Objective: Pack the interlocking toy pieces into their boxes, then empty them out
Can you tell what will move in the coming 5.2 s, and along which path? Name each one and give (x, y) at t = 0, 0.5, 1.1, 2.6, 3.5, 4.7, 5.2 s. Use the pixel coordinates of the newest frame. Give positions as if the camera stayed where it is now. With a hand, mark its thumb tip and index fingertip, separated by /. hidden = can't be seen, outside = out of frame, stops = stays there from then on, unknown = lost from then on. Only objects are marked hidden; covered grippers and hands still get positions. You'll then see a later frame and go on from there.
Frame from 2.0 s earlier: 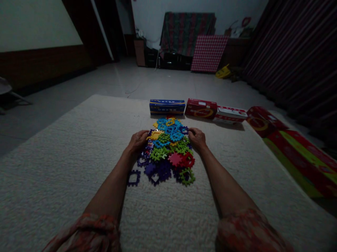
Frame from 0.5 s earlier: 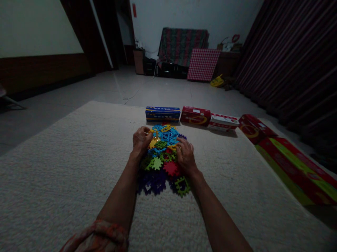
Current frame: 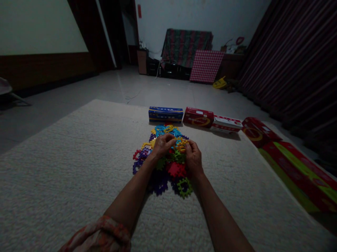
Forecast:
yellow open frame piece: (182, 147) (203, 150) (217, 156) stops
yellow open frame piece: (180, 141) (202, 146) hidden (210, 154) (210, 154) (210, 154) hidden
yellow solid toothed tile: (153, 143) (156, 142) (157, 141) (160, 143) (174, 144) (188, 145) (199, 151)
left hand: (175, 141)/(176, 141) (153, 137)/(155, 135) (157, 142)/(156, 139) (161, 149)/(158, 140) (175, 143)/(169, 142) (176, 141)/(174, 142) (148, 140)/(150, 138)
right hand: (186, 143)/(184, 141) (208, 146)/(208, 142) (201, 149)/(200, 143) (186, 151)/(181, 149) (177, 153)/(181, 138) (188, 151)/(188, 140) (198, 153)/(195, 142)

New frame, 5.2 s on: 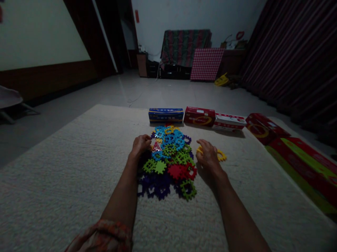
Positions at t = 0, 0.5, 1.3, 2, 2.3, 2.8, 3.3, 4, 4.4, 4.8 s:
yellow square frame piece: (154, 148) (161, 148) (169, 148) (178, 150) (201, 146) (208, 153) (208, 153) (208, 153) hidden hidden
yellow ring gear piece: hidden hidden hidden hidden (169, 129) (169, 129) (170, 129) (179, 143) (195, 145) (199, 150)
right hand: (200, 153)/(197, 142) (196, 153)/(192, 148) (177, 156)/(175, 145) (179, 154)/(179, 146) (200, 149)/(200, 144) (183, 152)/(182, 146) (181, 153)/(178, 150) (177, 153)/(180, 140) (192, 149)/(195, 139) (198, 155)/(196, 145)

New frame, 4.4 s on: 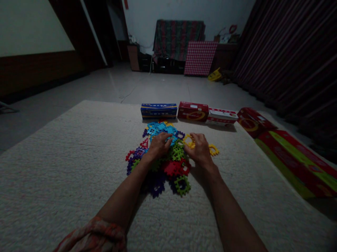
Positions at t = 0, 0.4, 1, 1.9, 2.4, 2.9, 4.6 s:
yellow ring gear piece: (189, 141) (193, 146) (196, 146) (200, 148) hidden hidden hidden
yellow lattice piece: hidden hidden (169, 139) (170, 137) (179, 134) (195, 148) (195, 148)
yellow solid gear: hidden hidden hidden hidden (151, 135) (149, 136) (158, 134)
left hand: (171, 140)/(174, 139) (172, 148)/(174, 143) (154, 139)/(159, 136) (150, 139)/(152, 133) (146, 140)/(152, 138) (146, 136)/(149, 132) (155, 133)/(154, 133)
right hand: (186, 145)/(188, 135) (192, 150)/(190, 141) (194, 147)/(191, 142) (172, 138)/(173, 139) (184, 134)/(182, 132) (198, 138)/(194, 132) (164, 133)/(163, 130)

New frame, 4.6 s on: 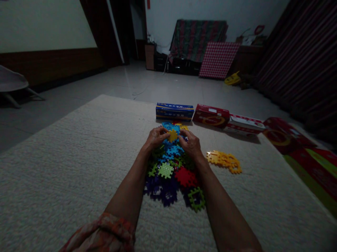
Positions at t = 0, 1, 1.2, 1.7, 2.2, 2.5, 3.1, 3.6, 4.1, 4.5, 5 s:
yellow solid gear: (173, 136) (222, 154) stops
yellow solid square tile: hidden hidden hidden hidden (163, 129) (163, 130) (159, 131) (161, 132) (171, 136) (178, 142) (180, 147)
right hand: (179, 136)/(178, 132) (229, 150)/(223, 146) (210, 146)/(203, 140) (187, 148)/(183, 146) (187, 148)/(183, 147) (187, 148)/(183, 147) (186, 149)/(182, 147) (186, 148)/(182, 145) (182, 149)/(178, 143) (182, 149)/(180, 145) (179, 152)/(181, 151)

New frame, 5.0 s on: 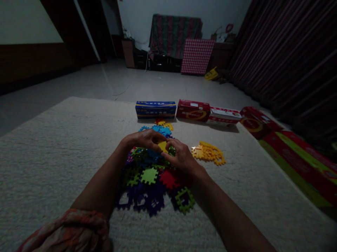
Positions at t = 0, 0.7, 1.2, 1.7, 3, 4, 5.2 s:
yellow solid square tile: (163, 146) (203, 144) (204, 144) (204, 144) hidden hidden hidden
small bunch of yellow pieces: (166, 125) (166, 125) (165, 124) (162, 122) (155, 116) (204, 156) (210, 152)
left hand: (161, 152)/(168, 145) (154, 135)/(157, 130) (148, 137)/(154, 136) (148, 138)/(155, 135) (147, 138)/(153, 135) (175, 169)/(177, 159) (196, 154)/(201, 150)
right hand: (163, 153)/(165, 151) (197, 145)/(196, 137) (166, 127)/(168, 123) (156, 126)/(166, 120) (153, 118)/(158, 121) (202, 158)/(205, 146) (203, 163)/(202, 154)

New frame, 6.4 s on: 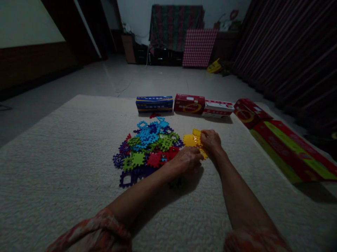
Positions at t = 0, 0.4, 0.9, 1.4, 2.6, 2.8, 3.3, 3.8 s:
small bunch of yellow pieces: (191, 140) (191, 140) (191, 140) (191, 140) (199, 135) (199, 136) (202, 141) (202, 141)
small yellow gear: hidden hidden hidden hidden hidden (202, 134) (213, 126) (215, 133)
green square frame piece: (176, 182) (175, 176) (175, 169) hidden (168, 162) stops
left hand: (199, 163)/(201, 161) (190, 173)/(186, 173) (173, 147)/(177, 145) (174, 140)/(183, 134) (196, 141)/(194, 134) (195, 142)/(193, 134) (192, 140)/(194, 134) (196, 141)/(194, 134)
right hand: (203, 134)/(200, 132) (199, 139)/(194, 136) (170, 171)/(172, 153) unknown

